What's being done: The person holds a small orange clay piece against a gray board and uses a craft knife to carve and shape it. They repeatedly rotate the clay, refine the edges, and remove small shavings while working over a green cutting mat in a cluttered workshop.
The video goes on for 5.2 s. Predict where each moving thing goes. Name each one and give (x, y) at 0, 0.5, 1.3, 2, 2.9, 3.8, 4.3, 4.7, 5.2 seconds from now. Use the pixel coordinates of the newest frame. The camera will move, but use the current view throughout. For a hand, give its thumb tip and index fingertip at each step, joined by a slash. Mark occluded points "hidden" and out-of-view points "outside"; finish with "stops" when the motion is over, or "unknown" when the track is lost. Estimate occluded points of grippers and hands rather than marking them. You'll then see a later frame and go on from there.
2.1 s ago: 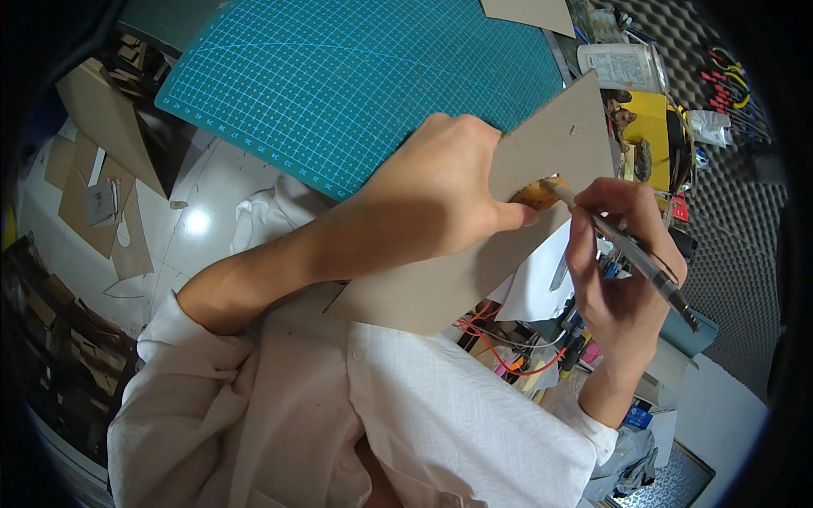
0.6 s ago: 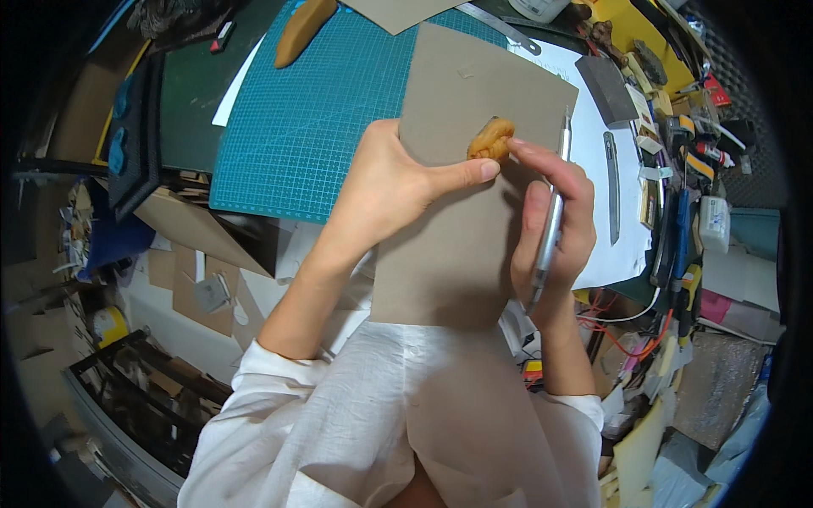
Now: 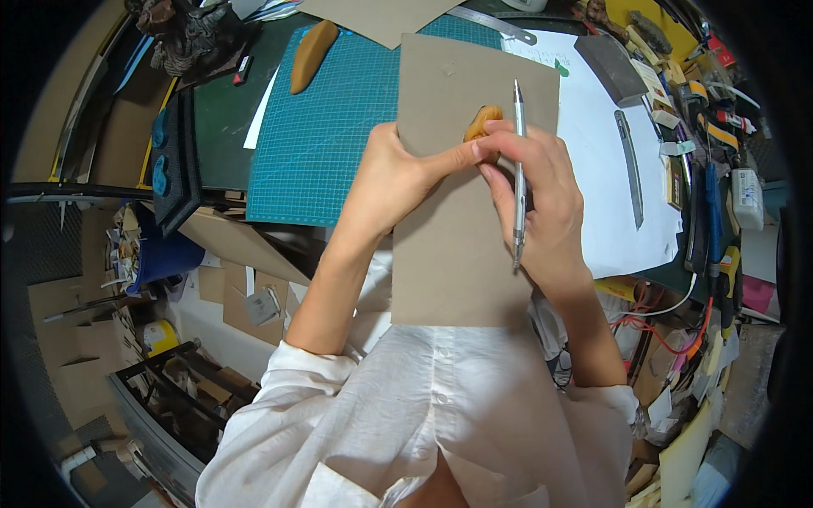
silver mechanical pencil: (520, 177) (518, 173) (530, 173) (529, 169) (523, 177) (597, 176) (573, 159) stops
left hand: (483, 148)/(471, 139) (459, 113)/(457, 138) (487, 155)/(471, 136) (455, 115)/(457, 132) (477, 152)/(465, 137) (477, 157)/(460, 140) (473, 157)/(457, 135) (443, 114)/(444, 141) (452, 118)/(454, 133)
right hand: (495, 168)/(492, 140) (495, 165)/(490, 142) (493, 170)/(495, 139) (490, 172)/(495, 140) (487, 171)/(490, 148) (542, 148)/(590, 115) (496, 151)/(519, 125) (496, 149)/(521, 121) (499, 147)/(523, 117)

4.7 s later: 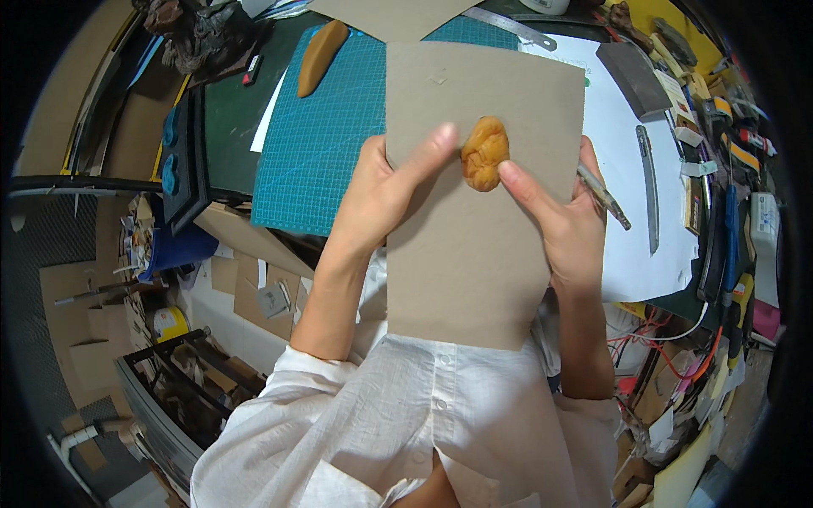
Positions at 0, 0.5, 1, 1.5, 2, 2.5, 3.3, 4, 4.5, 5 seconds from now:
left hand: (450, 126)/(452, 153) (458, 131)/(463, 145) (483, 163)/(470, 143) (485, 168)/(466, 147) (485, 183)/(466, 139) (481, 173)/(469, 144) (481, 174)/(469, 143) (477, 160)/(465, 139) (479, 182)/(466, 141) (483, 181)/(466, 138)

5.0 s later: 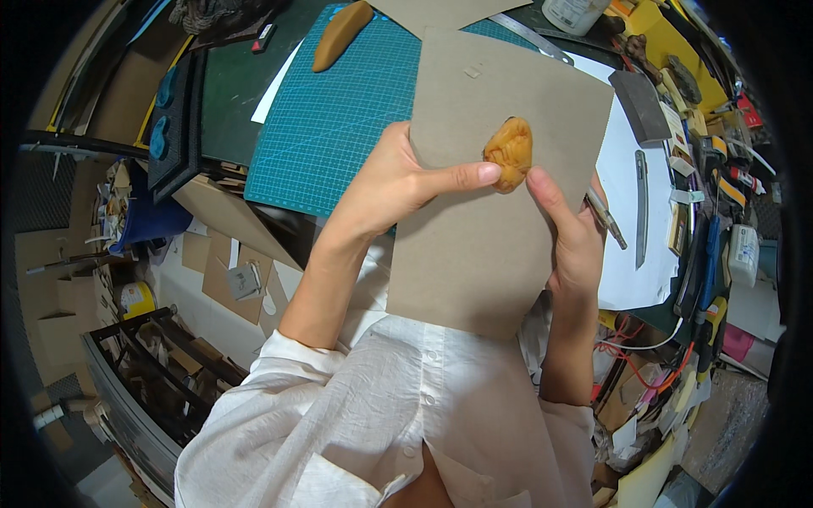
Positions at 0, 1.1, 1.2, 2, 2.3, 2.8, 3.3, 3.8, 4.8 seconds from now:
left hand: (500, 180)/(481, 137) (484, 138)/(477, 142) (482, 134)/(477, 143) (498, 151)/(483, 140) (498, 151)/(484, 141) (477, 118)/(476, 143) (505, 173)/(489, 135) (507, 173)/(491, 136) (497, 141)/(485, 133)

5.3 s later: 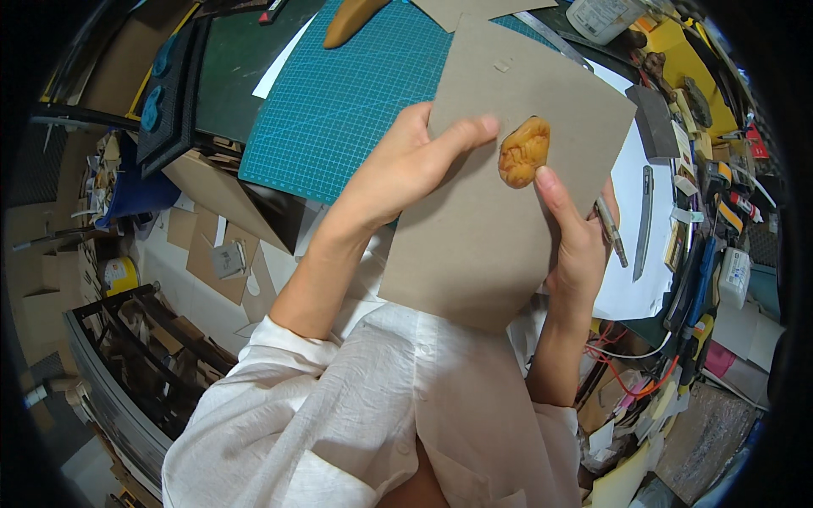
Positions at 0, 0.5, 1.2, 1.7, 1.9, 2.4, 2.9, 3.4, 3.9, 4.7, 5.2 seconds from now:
gray cardboard sheet: (493, 185) (494, 192) (494, 190) (501, 196) (507, 195) (501, 194) (498, 193) (497, 189) stops
small orange carved piece: (523, 151) (521, 149) (520, 148) (533, 153) (540, 155) (533, 153) (530, 153) (527, 148) (522, 142) stops
silver mechanical pencil: (601, 204) (599, 207) (599, 205) (604, 210) (605, 211) (610, 218) (605, 209) (602, 201) (602, 195) (602, 202) (601, 203)
left hand: (510, 139)/(493, 128) (520, 174)/(504, 130) (518, 177)/(504, 128) (535, 185)/(516, 131) (535, 184)/(520, 134) (524, 180)/(514, 127) (484, 92)/(501, 126) (487, 89)/(497, 122) (486, 86)/(493, 115) (519, 168)/(500, 119) (518, 168)/(499, 130)
right hand: (544, 171)/(564, 142) (544, 173)/(560, 143) (539, 173)/(559, 143) (548, 179)/(572, 144) (551, 181)/(574, 147) (545, 180)/(578, 145) (541, 175)/(574, 141) (541, 167)/(570, 136) (539, 162)/(567, 135) (559, 163)/(567, 140) (581, 167)/(573, 150)

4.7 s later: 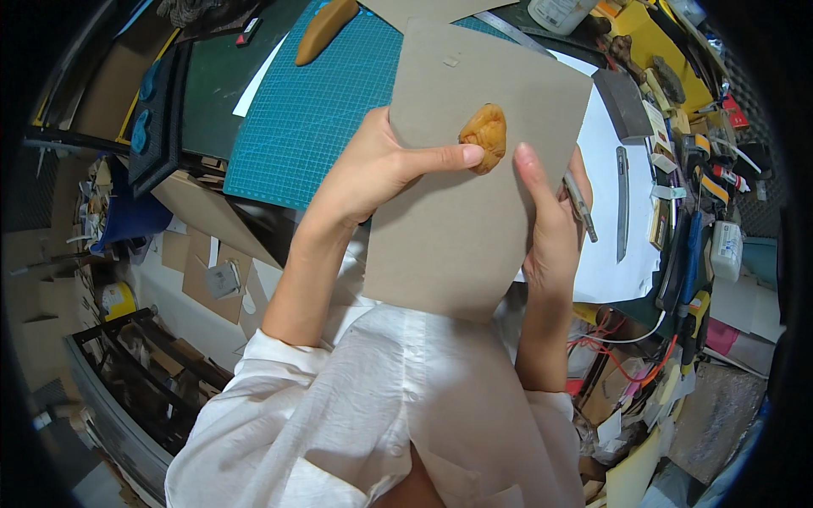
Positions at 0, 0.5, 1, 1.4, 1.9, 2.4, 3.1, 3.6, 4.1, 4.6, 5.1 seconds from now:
gray cardboard sheet: (461, 178) (462, 177) (461, 175) (459, 178) (461, 166) stops
small orange carved piece: (483, 137) (481, 137) (479, 135) (473, 139) (467, 154) (470, 150) stops
silver mechanical pencil: (570, 183) (570, 184) (581, 192) (621, 251) (557, 243) (568, 228) (575, 208) (579, 201) (577, 201) (579, 189) (574, 207)
left hand: (482, 159)/(463, 116) (481, 159)/(463, 126) (479, 157)/(461, 127) (473, 160)/(454, 133) (463, 175)/(450, 137) (467, 173)/(457, 133) stops
right hand: (521, 149)/(531, 128) (544, 151)/(537, 137) (568, 154)/(551, 136) (633, 214)/(634, 168) (511, 233)/(557, 204) (533, 200)/(549, 181) (535, 176)/(552, 165) (543, 171)/(551, 162) (541, 172)/(549, 162) (544, 162)/(548, 152) (534, 173)/(548, 158)

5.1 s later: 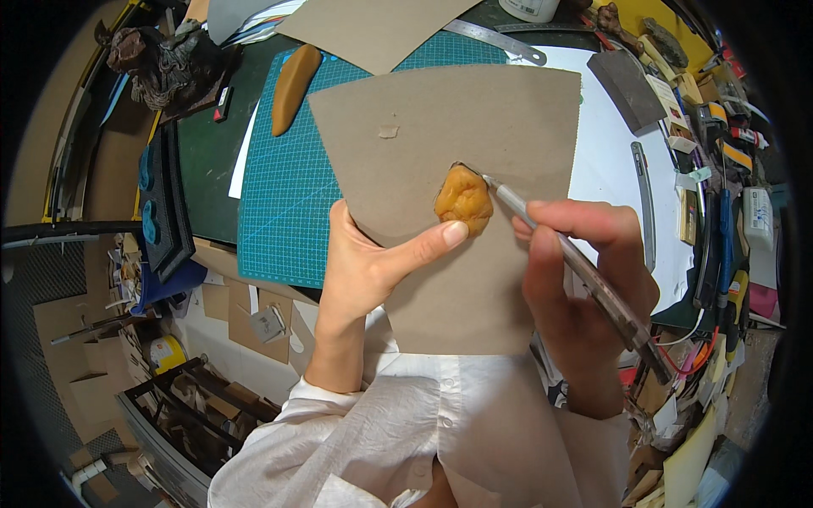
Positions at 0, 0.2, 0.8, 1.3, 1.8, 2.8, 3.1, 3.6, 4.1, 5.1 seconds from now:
silver mechanical pencil: (582, 267) (572, 280) (557, 293) (628, 248) (560, 281) (555, 287) (557, 291) (563, 283) (564, 291) (609, 272)
left hand: (464, 229)/(449, 192) (463, 227)/(448, 189) (462, 224)/(448, 189) (465, 212)/(444, 180) (462, 212)/(443, 173) (461, 214)/(448, 186) (463, 213)/(449, 185) (463, 214)/(449, 186) (464, 215)/(450, 184) (465, 214)/(443, 175)
right hand: (533, 233)/(547, 211) (529, 243)/(544, 221) (522, 260)/(538, 235) (612, 234)/(611, 190) (513, 238)/(532, 216) (519, 252)/(530, 222) (520, 252)/(531, 226) (525, 244)/(535, 218) (523, 246)/(533, 224) (599, 219)/(592, 198)

